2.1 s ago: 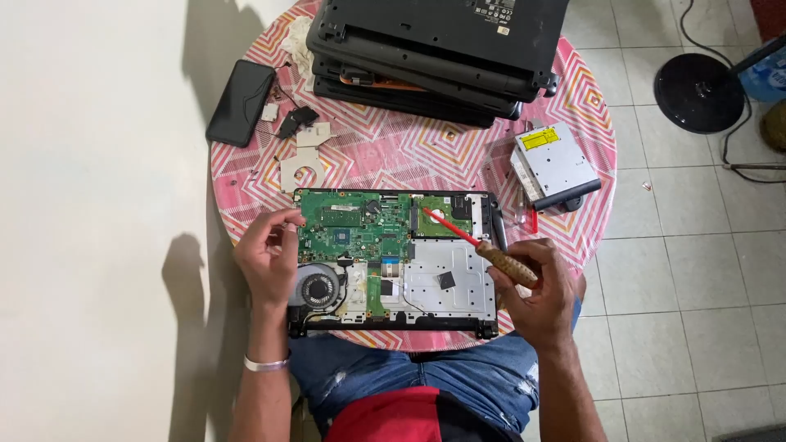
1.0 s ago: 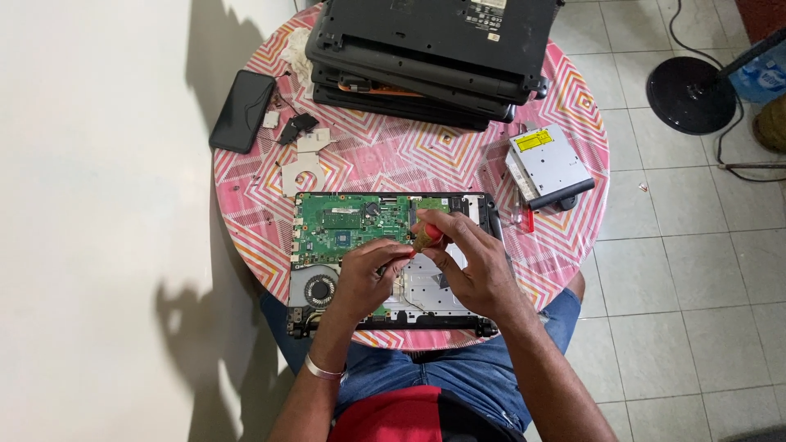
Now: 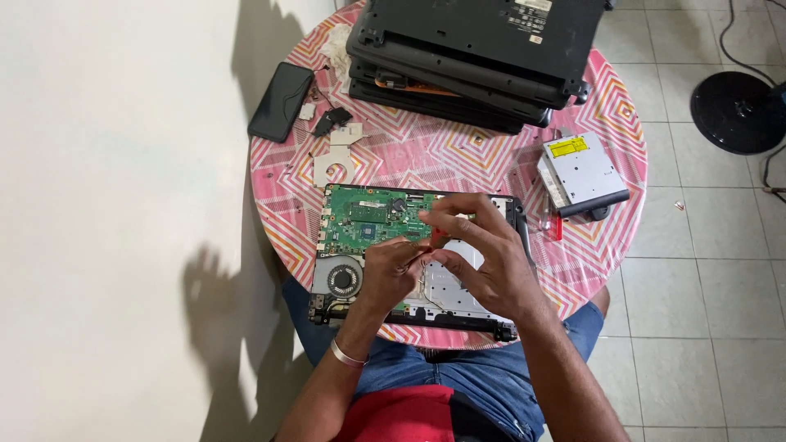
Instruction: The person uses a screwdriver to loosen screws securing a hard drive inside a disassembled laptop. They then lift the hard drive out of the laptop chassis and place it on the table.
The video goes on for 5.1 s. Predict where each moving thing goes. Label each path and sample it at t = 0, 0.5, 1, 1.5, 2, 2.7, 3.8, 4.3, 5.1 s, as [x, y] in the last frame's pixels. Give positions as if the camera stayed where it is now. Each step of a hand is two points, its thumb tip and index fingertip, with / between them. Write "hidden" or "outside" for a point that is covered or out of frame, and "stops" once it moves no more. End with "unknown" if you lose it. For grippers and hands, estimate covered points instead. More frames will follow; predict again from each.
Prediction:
red screwdriver with brown handle: [434, 241] [440, 238] [444, 244] [444, 241] [442, 239] [443, 238] [478, 267] [505, 270] [538, 263]
left hand: [435, 252]/[435, 248] [437, 251]/[435, 247] [436, 244]/[443, 235] [441, 250]/[436, 238] [454, 243]/[438, 242] [443, 249]/[440, 235] [430, 264]/[432, 251] [425, 264]/[424, 263] [420, 262]/[418, 250]
right hand: [436, 245]/[422, 218] [437, 244]/[439, 216] [459, 243]/[429, 231] [431, 252]/[430, 224] [442, 244]/[440, 223] [432, 257]/[436, 215] [476, 279]/[476, 253] [510, 279]/[528, 244] [561, 261]/[584, 240]

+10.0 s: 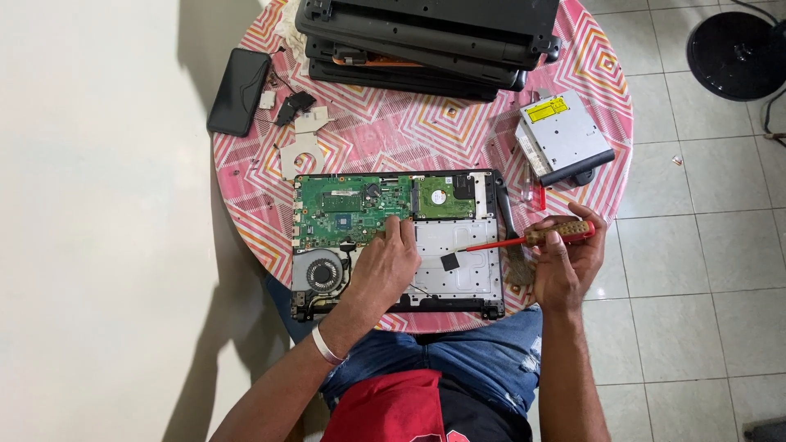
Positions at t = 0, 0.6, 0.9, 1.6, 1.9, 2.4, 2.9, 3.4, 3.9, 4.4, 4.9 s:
left hand: [407, 251]/[403, 233] [400, 256]/[407, 230] [400, 254]/[407, 233] [400, 251]/[405, 236] [405, 251]/[408, 238] [400, 247]/[406, 236] [401, 242]/[408, 227] [400, 241]/[407, 235] [283, 223]/[281, 228] [259, 215]/[250, 206] [251, 210]/[241, 198]
right hand: [554, 232]/[578, 208] [553, 231]/[577, 208] [553, 231]/[576, 208] [556, 232]/[578, 210] [555, 232]/[577, 211] [554, 232]/[577, 214] [549, 232]/[571, 212] [543, 239]/[563, 219] [548, 235]/[568, 213] [546, 231]/[569, 209] [544, 230]/[567, 207]

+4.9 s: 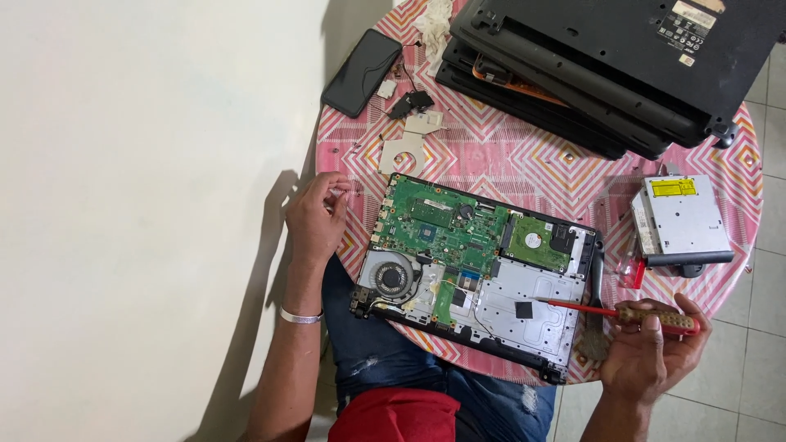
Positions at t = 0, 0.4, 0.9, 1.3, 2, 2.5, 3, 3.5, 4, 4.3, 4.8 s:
red screwdriver with brown handle: [619, 313] [619, 315] [620, 314] [620, 315] [619, 315] [621, 314] [624, 315] [633, 306] [631, 294] [624, 290] [621, 287]
left hand: [348, 194]/[345, 181] [350, 189]/[351, 177] [356, 185]/[354, 182] [354, 184]/[352, 185] [363, 180]/[360, 180] [365, 182]/[364, 180] [354, 181]/[359, 177] [357, 210]/[368, 203] [388, 231]/[392, 217] [392, 237]/[392, 217] [390, 236]/[383, 215]
right hand: [649, 316]/[680, 300] [650, 317]/[680, 300] [652, 316]/[682, 299] [651, 317]/[681, 300] [654, 315]/[681, 300] [654, 316]/[682, 300] [661, 317]/[690, 305] [662, 320]/[677, 334] [640, 298]/[658, 329] [629, 291]/[645, 309] [611, 295]/[623, 288]

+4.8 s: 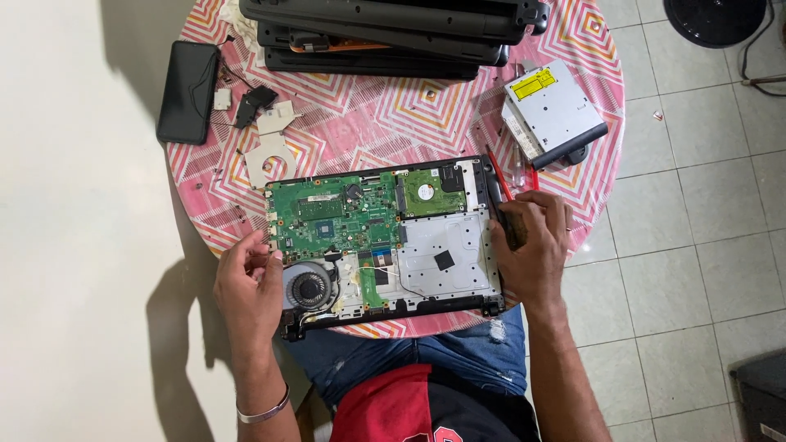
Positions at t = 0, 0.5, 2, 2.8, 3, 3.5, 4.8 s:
right hand: [497, 217]/[505, 206] [411, 252]/[408, 239] [435, 211]/[457, 178] [434, 209]/[456, 178] [434, 207]/[454, 177] [438, 218]/[449, 175] [409, 241]/[412, 230]

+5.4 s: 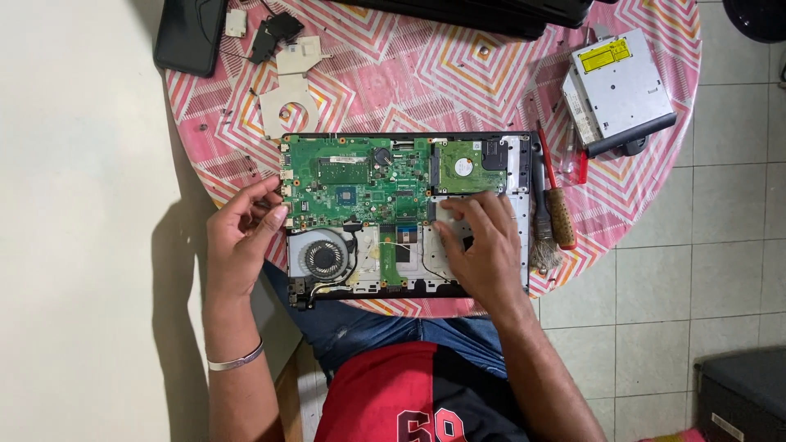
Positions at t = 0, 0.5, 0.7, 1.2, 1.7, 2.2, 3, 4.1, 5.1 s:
right hand: [437, 221]/[442, 205] [455, 196]/[467, 140] [458, 192]/[468, 138] [465, 192]/[466, 144] [493, 188]/[503, 127] [508, 188]/[504, 134] [501, 191]/[495, 129] [495, 193]/[487, 127] [493, 187]/[482, 130]

